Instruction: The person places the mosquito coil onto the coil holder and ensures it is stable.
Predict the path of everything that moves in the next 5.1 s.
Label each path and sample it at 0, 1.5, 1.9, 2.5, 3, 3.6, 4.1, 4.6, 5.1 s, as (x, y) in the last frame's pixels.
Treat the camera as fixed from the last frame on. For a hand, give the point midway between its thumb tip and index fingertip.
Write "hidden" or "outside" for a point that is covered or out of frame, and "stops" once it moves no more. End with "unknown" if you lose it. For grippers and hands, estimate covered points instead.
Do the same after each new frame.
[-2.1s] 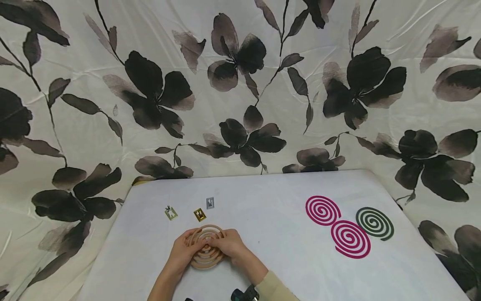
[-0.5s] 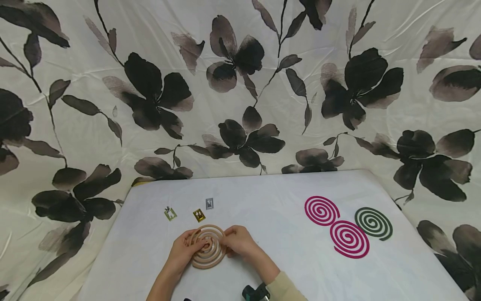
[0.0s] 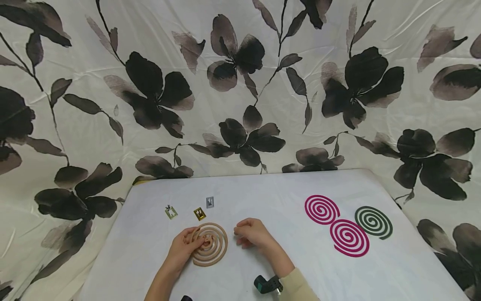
left hand: (197, 232) (186, 217) (187, 213) (187, 212) (190, 215) (192, 211) (196, 203) (202, 202) (206, 203)
right hand: (229, 227) (279, 202) (291, 199) (304, 198) (315, 194) (322, 197) (324, 199) stops

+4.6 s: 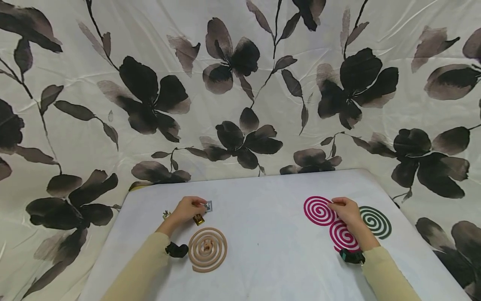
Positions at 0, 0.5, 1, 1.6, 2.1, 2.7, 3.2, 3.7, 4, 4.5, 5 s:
silver metal coil holder: (209, 207) (209, 205) (212, 204) (212, 203) (221, 202) (232, 202) (239, 202) stops
left hand: (200, 205) (204, 205) (207, 204) (207, 203) (215, 202) (226, 202) (233, 202) (236, 203) (237, 203) (240, 198) (251, 203)

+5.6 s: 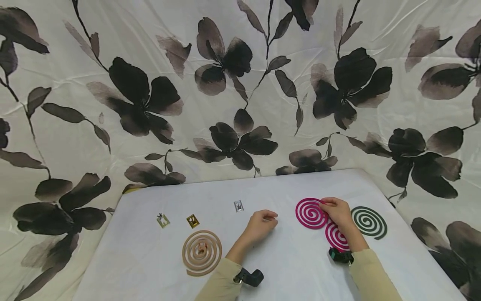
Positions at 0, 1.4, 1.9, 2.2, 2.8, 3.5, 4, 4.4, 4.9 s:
pink mosquito coil: (312, 213) (311, 213) (312, 214) (313, 212) (302, 216) (293, 225) (286, 228) (278, 230) (271, 230)
left hand: (270, 217) (283, 211) (288, 211) (290, 209) (287, 208) (278, 217) (271, 219) (263, 221) (256, 221)
right hand: (312, 201) (312, 200) (311, 200) (312, 199) (305, 202) (295, 214) (288, 218) (281, 219) (274, 219)

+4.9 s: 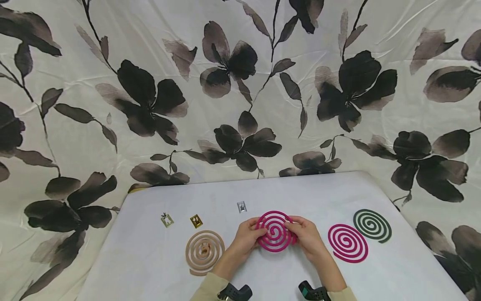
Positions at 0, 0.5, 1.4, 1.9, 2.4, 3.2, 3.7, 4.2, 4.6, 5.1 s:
pink mosquito coil: (274, 232) (268, 231) (262, 231) (261, 234) (259, 233) (256, 235) (254, 231) (251, 228) (249, 225) (246, 222)
left hand: (259, 222) (253, 222) (248, 219) (249, 219) (249, 220) (246, 219) (241, 216) (239, 216) (238, 215) (235, 213)
right hand: (277, 220) (270, 221) (263, 223) (260, 224) (258, 226) (254, 227) (253, 225) (249, 220) (247, 217) (243, 216)

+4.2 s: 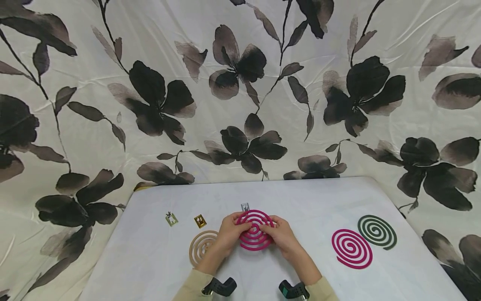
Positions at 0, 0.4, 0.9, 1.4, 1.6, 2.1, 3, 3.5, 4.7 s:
pink mosquito coil: (255, 230) (253, 227) (250, 224) (248, 217) (248, 214) (247, 206) stops
left hand: (243, 217) (242, 217) (239, 214) (238, 207) (237, 204) (236, 198) stops
right hand: (254, 221) (251, 218) (247, 217) (245, 211) (244, 208) (243, 201) stops

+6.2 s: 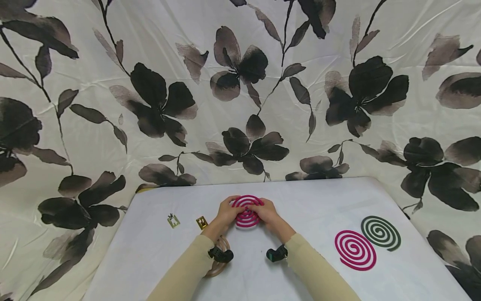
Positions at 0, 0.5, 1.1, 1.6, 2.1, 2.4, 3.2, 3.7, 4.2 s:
right hand: (244, 203) (243, 203) (243, 204) (243, 204) (244, 204) (243, 204) (243, 204) (247, 204) (255, 206)

